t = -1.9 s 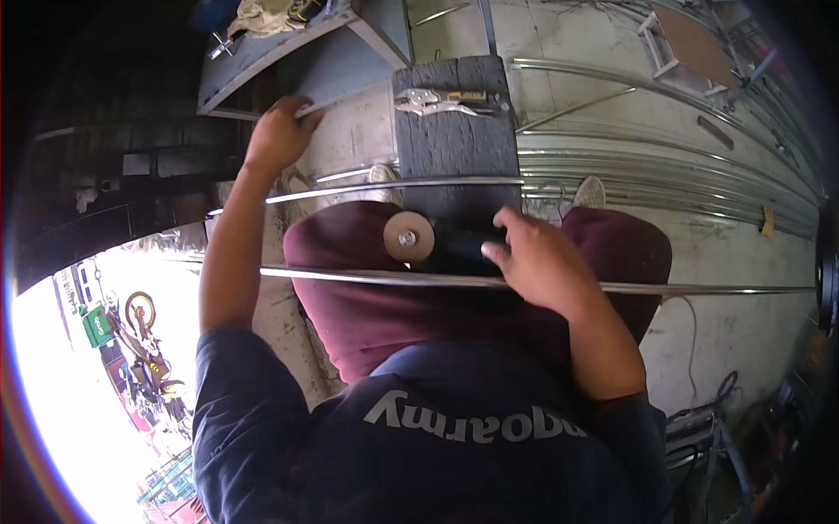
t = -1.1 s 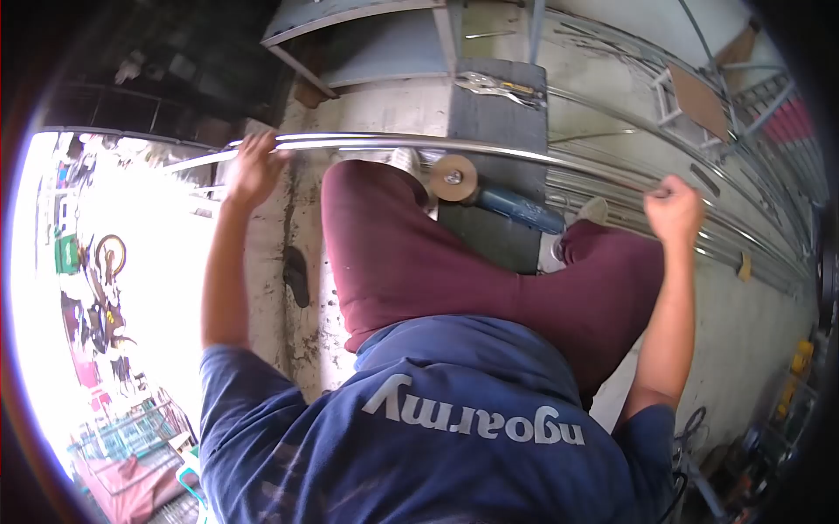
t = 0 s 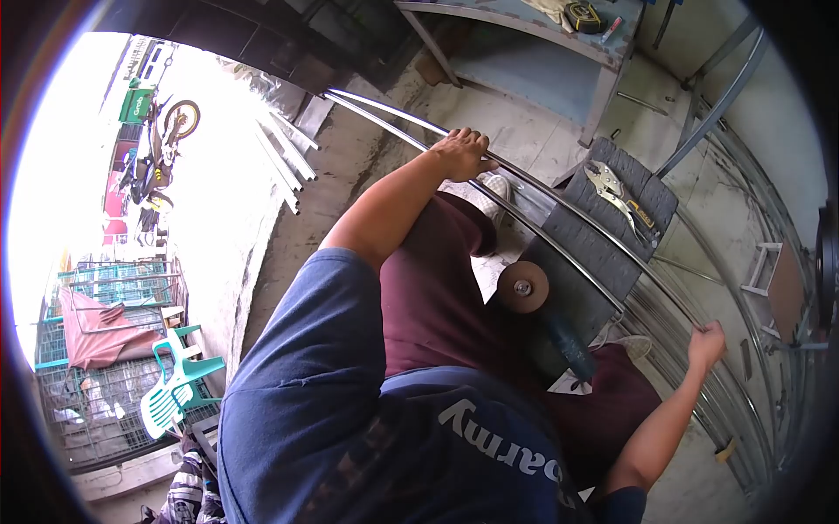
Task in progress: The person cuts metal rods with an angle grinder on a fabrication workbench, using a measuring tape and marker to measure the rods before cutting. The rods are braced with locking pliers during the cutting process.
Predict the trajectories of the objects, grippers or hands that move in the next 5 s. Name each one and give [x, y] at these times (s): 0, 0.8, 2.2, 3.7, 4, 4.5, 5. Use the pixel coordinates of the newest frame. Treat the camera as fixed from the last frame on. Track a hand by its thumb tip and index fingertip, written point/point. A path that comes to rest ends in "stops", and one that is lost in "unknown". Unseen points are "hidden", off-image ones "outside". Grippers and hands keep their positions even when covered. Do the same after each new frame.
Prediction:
blue angle grinder: [553, 325] [553, 325] [671, 406] [686, 350] stops
long steel rod: [557, 196] [582, 230] [599, 252] [556, 209] [554, 204] [552, 200] [590, 225]
shorter steel rod: [488, 193] [488, 193] [488, 193] [503, 178] [508, 178] [500, 174] [518, 187]
left hand: [497, 166]/[481, 146] [466, 169]/[473, 147] [596, 278]/[622, 241] [615, 279]/[626, 265] [512, 155]/[531, 134] [460, 152]/[474, 150] [619, 273]/[640, 253]
right hand: [697, 326]/[705, 330] [679, 326]/[684, 327] [678, 382]/[678, 369] [704, 339]/[701, 331] [705, 347]/[702, 332] [702, 357]/[702, 323] [700, 351]/[703, 333]

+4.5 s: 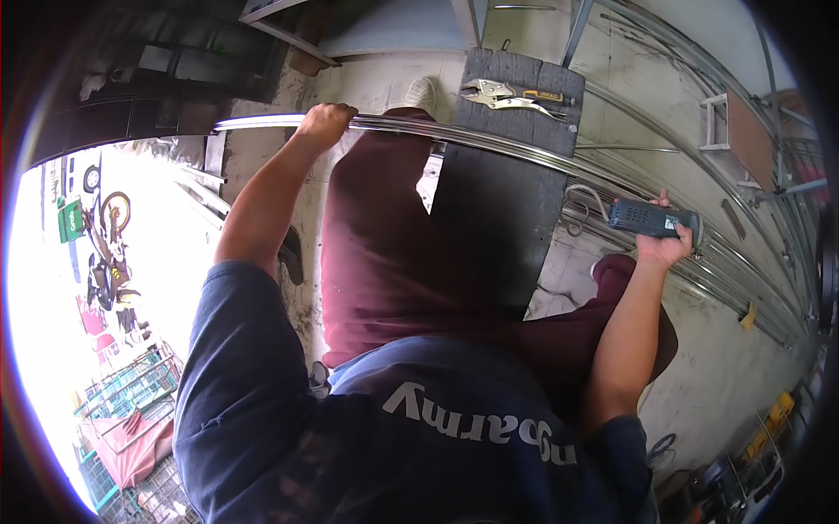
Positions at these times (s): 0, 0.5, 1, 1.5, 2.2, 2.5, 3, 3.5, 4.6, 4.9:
blue angle grinder: [655, 221] [646, 219] [646, 237] [641, 278] [596, 283] [588, 270] [577, 271] stops
long steel rod: [452, 130] [487, 135] [486, 139] [446, 135] [474, 142] stops
shorter steel rod: [400, 128] [407, 131] [407, 132] [395, 132] [411, 134] [416, 136] stops
left hand: [342, 125]/[354, 117] [542, 171]/[556, 141] [547, 177]/[553, 153] [550, 185]/[549, 159] [555, 185]/[546, 157] stops
right hand: [679, 228]/[665, 193] [674, 222]/[671, 202] [663, 223]/[655, 213] [647, 287]/[639, 245] [612, 263]/[615, 246] [626, 243]/[609, 235] [600, 230]/[603, 228] [595, 225]/[596, 226] stops

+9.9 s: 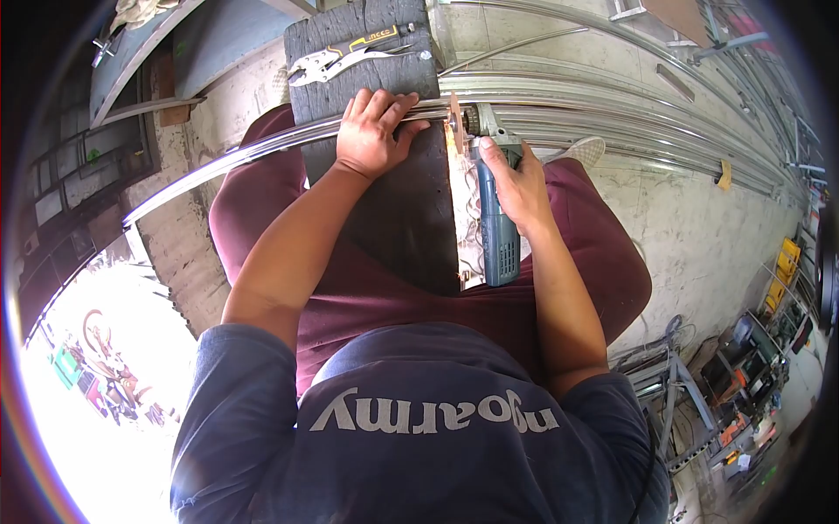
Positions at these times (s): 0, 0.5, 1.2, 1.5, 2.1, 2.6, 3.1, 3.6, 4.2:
blue angle grinder: [496, 193] [495, 192] [495, 194] [494, 193] [496, 193] [497, 195] [496, 196] [496, 195] [536, 181]
long steel rod: [315, 121] [316, 121] [314, 121] [313, 120] [313, 121] [309, 121] [308, 122] [306, 123] [299, 129]
right hand: [483, 142]/[490, 148] [483, 142]/[490, 147] [480, 142]/[487, 153] [482, 139]/[489, 150] [481, 140]/[487, 149] [483, 140]/[487, 150] [481, 140]/[486, 151] [480, 137]/[487, 146] [513, 152]/[521, 139]

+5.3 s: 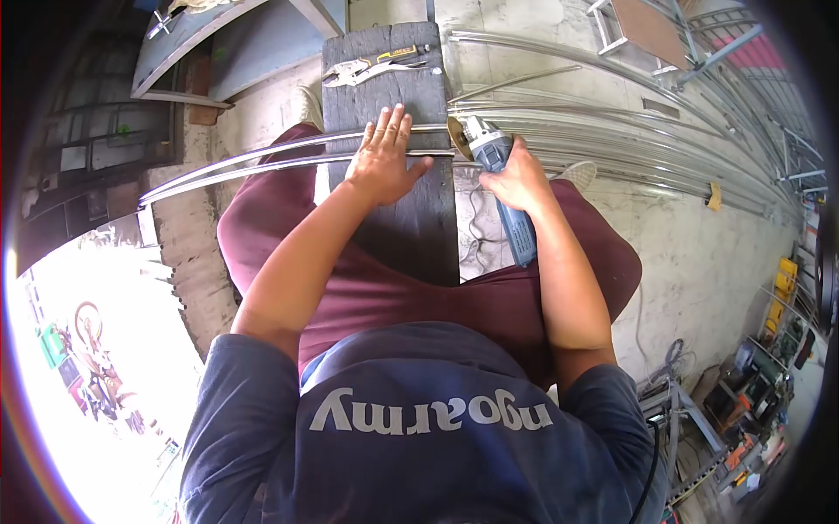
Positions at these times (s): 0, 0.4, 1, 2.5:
blue angle grinder: [502, 186] [489, 167] [514, 161] [624, 188]
long steel rod: [311, 120] [305, 121] [305, 123] [247, 71]
right hand: [485, 176]/[516, 145] [473, 155]/[513, 128] [501, 142]/[536, 132] [631, 159]/[633, 160]

